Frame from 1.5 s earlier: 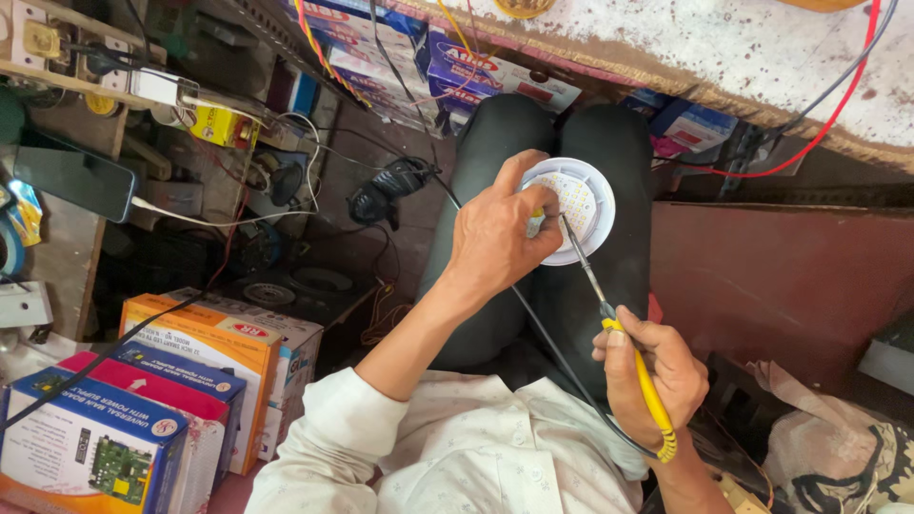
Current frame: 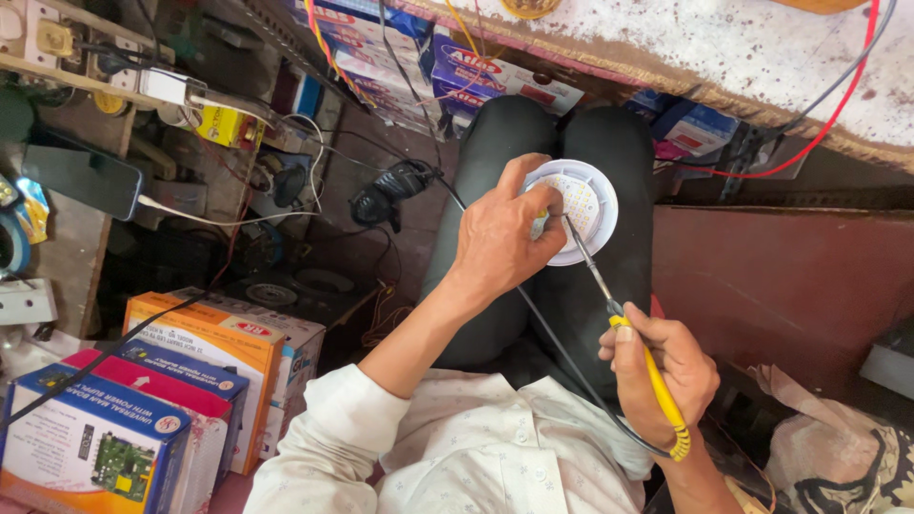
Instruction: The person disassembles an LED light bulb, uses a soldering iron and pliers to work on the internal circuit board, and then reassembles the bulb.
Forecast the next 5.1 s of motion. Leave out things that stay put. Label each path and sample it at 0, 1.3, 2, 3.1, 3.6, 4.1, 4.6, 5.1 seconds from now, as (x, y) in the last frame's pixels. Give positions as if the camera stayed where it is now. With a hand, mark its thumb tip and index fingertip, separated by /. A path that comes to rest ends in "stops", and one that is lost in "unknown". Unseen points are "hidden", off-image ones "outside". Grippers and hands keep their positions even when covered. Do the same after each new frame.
small thin yellow tool: (543, 217) (539, 213) (540, 215) (543, 214) (539, 213) (527, 207) stops

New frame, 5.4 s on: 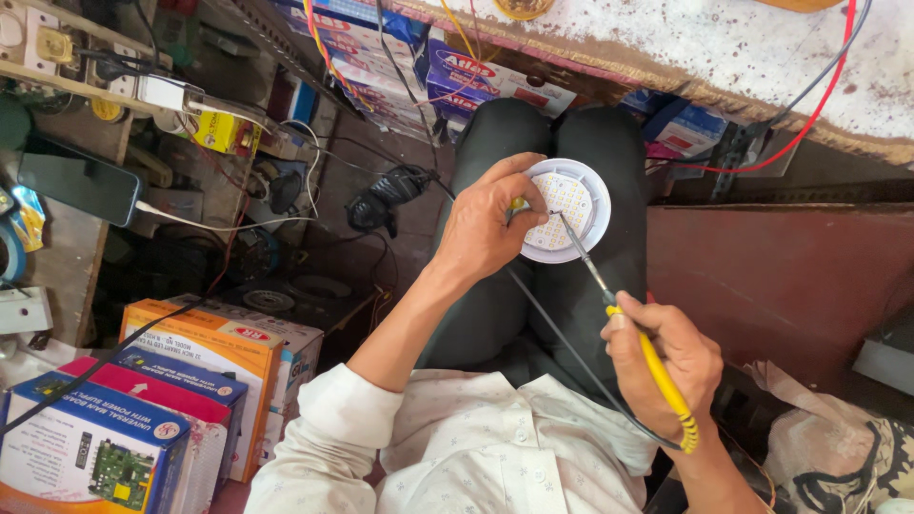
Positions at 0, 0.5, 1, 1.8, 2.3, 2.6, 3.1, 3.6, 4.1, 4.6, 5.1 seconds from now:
yellow soldering iron: (638, 340) (650, 330) (643, 324) outside hidden hidden hidden hidden outside stops
round white bulb housing: (560, 210) (560, 211) (546, 202) (546, 202) (546, 202) (546, 202) (546, 202) (559, 207) (547, 226) (506, 242) (507, 243)
round LED circuit board: (557, 210) (557, 211) (543, 202) (543, 202) (543, 202) (543, 202) (543, 202) (555, 207) (544, 225) (504, 242) (505, 243)
small thin yellow tool: (517, 206) (514, 205) (479, 233) hidden hidden hidden (478, 195) (534, 203) (522, 229) (476, 253) (479, 253)
wooden tool drawer: hidden hidden hidden hidden (547, 62) (534, 69) (535, 49) (540, 59) (552, 62) (559, 95) (544, 103)
left hand: (540, 217)/(535, 209) (539, 217)/(533, 209) (527, 225)/(517, 210) outside unknown
right hand: (621, 322)/(619, 301) (638, 312)/(638, 294) (631, 299)/(656, 277) (599, 186)/(604, 177) (605, 75)/(613, 45) (585, 90)/(602, 48) (597, 94)/(586, 70) (586, 103)/(590, 79) (583, 97)/(603, 77) (565, 147)/(588, 132) (600, 129)/(593, 117)

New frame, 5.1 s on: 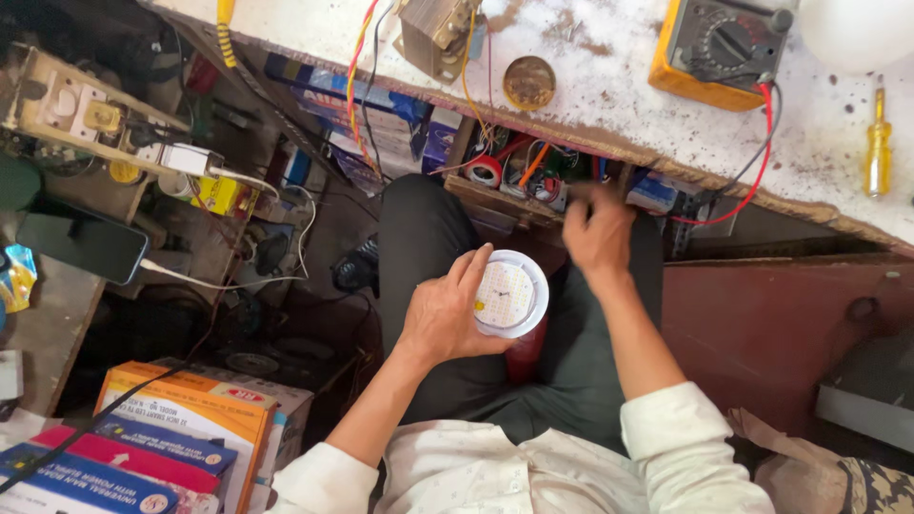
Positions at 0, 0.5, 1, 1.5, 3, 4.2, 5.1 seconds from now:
round white bulb housing: (504, 294) (507, 292) (508, 287) (529, 276) (557, 283) stops
round LED circuit board: (503, 294) (504, 292) (505, 288) (527, 276) (555, 283) stops
blue-handled cutting pliers: (600, 167) (599, 175) (597, 176) hidden (586, 341) (592, 316) (585, 308)
small thin yellow tool: (478, 304) (482, 304) (483, 302) (507, 286) (517, 297) stops
wooden tool drawer: (528, 174) (528, 174) (522, 161) (529, 151) hidden hidden hidden
left hand: (507, 340)/(485, 243) (510, 337)/(486, 241) (512, 333)/(488, 237) (531, 326)/(513, 225) (542, 293)/(546, 282) stops
right hand: (577, 197)/(571, 187) (613, 128)/(620, 121) (599, 157)/(609, 148) (578, 138)/(584, 127) (591, 339)/(558, 347) (589, 328)/(594, 287) (594, 333)/(591, 287)

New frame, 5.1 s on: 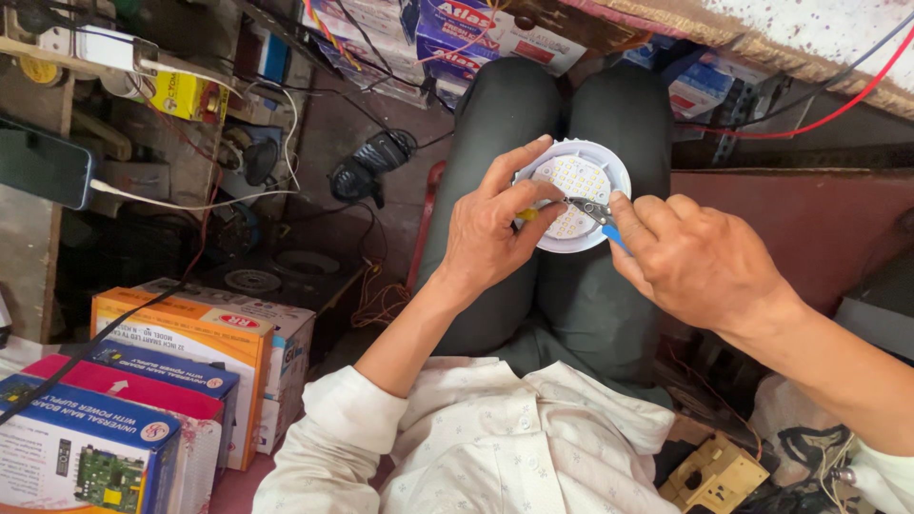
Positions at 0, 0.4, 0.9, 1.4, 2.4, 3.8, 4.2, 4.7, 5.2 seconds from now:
blue-handled cutting pliers: (610, 226) (662, 232) (645, 238) (617, 234) (581, 183) (685, 199) (759, 246) outside outside
small thin yellow tool: (527, 214) (533, 227) (541, 213) (536, 225) (528, 208) (543, 202) (551, 208) (562, 215) (570, 196)
left hand: (562, 211)/(554, 197) (562, 213)/(566, 194) (534, 207)/(554, 196) (570, 214)/(550, 210) (554, 232)/(545, 114) (554, 236)/(584, 175) (558, 217)/(576, 195) (571, 250)/(589, 160) (568, 233)/(570, 139)
right hand: (618, 254)/(619, 198) (655, 251)/(671, 194) (631, 265)/(654, 211) (613, 246)/(623, 194) (641, 184)/(593, 152) (692, 223)/(696, 154) (724, 258)/(757, 211) outside (706, 193)/(708, 188)

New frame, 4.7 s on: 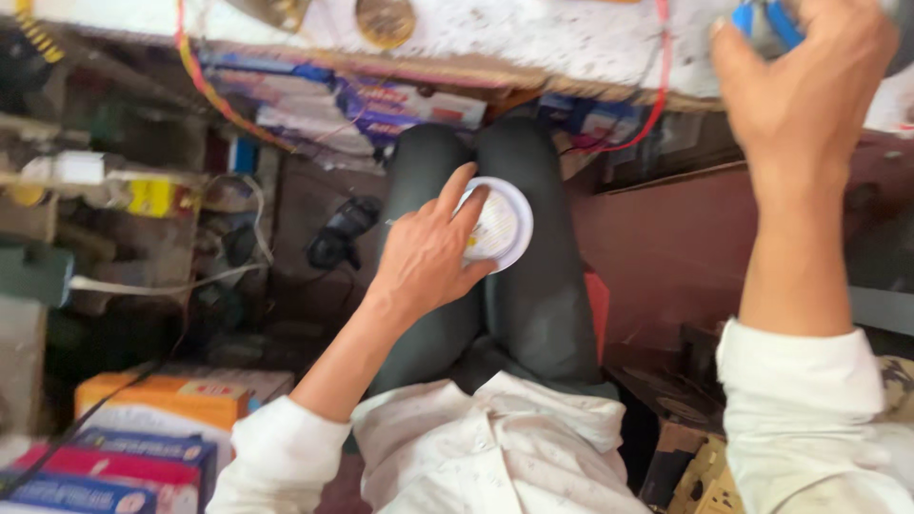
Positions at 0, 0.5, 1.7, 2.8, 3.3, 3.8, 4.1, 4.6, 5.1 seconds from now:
round white bulb housing: (488, 224) (477, 220) (484, 212) (485, 215) (473, 192) (481, 193) (469, 197) stops
round LED circuit board: (488, 224) (481, 218) (486, 212) (486, 216) (479, 192) (486, 192) (475, 197) stops
blue-handled cutting pliers: (764, 20) (723, 41) stops
small thin yellow tool: (473, 240) (478, 223) (470, 225) (539, 258) (526, 211) (537, 219) (533, 225) stops
left hand: (489, 269)/(482, 190) (486, 255)/(465, 175) (482, 253)/(450, 167) (485, 283)/(486, 170) (497, 243)/(470, 152) (498, 246)/(479, 155) (490, 247)/(473, 158) (489, 251)/(469, 161) (473, 234)/(474, 157)
right hand: (747, 53)/(786, 37) (570, 199)/(569, 195) (519, 236)/(519, 221) (539, 261)/(537, 249) (533, 224)/(532, 217) (541, 223)/(538, 217) (531, 225)/(528, 220) stops

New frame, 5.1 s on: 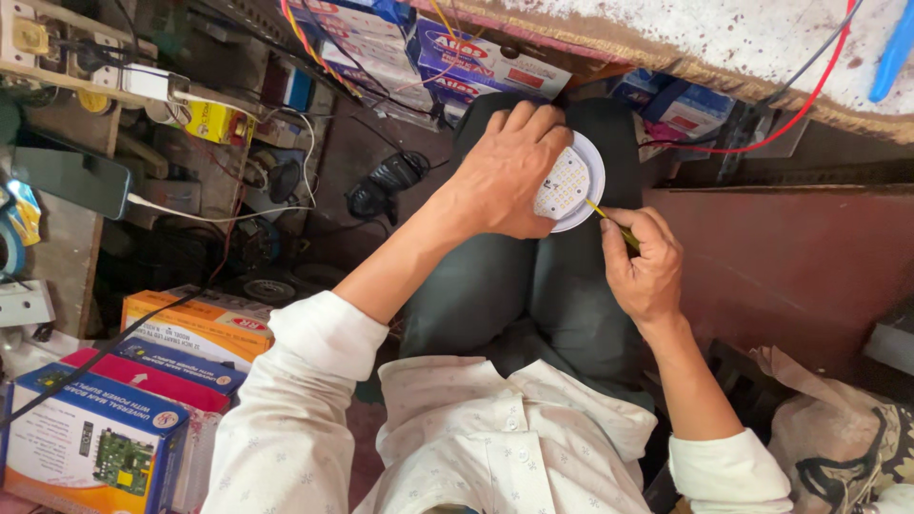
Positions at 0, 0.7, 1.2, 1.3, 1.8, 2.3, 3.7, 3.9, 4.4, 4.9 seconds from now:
round LED circuit board: (557, 183) (562, 183) (555, 183) (552, 181) (545, 166) (495, 163) outside outside outside outside
small thin yellow tool: (611, 221) (611, 204) (604, 185) (614, 194) (610, 197) (639, 209) (659, 220) (656, 208) (657, 202) (637, 215)
left hand: (545, 218)/(567, 136) (555, 223)/(569, 128) (553, 224)/(561, 133) (555, 222)/(559, 131) (547, 204)/(542, 116) (510, 210)/(495, 101) outside outside outside (568, 240)/(564, 110)
right hand: (608, 220)/(608, 213) (611, 211)/(611, 202) (609, 192)/(609, 178) (615, 195)/(615, 182) (602, 199)/(604, 189) (635, 215)/(637, 203) (658, 227)/(659, 216) (656, 218)/(654, 208) (656, 215)/(651, 203) (626, 216)/(627, 207)

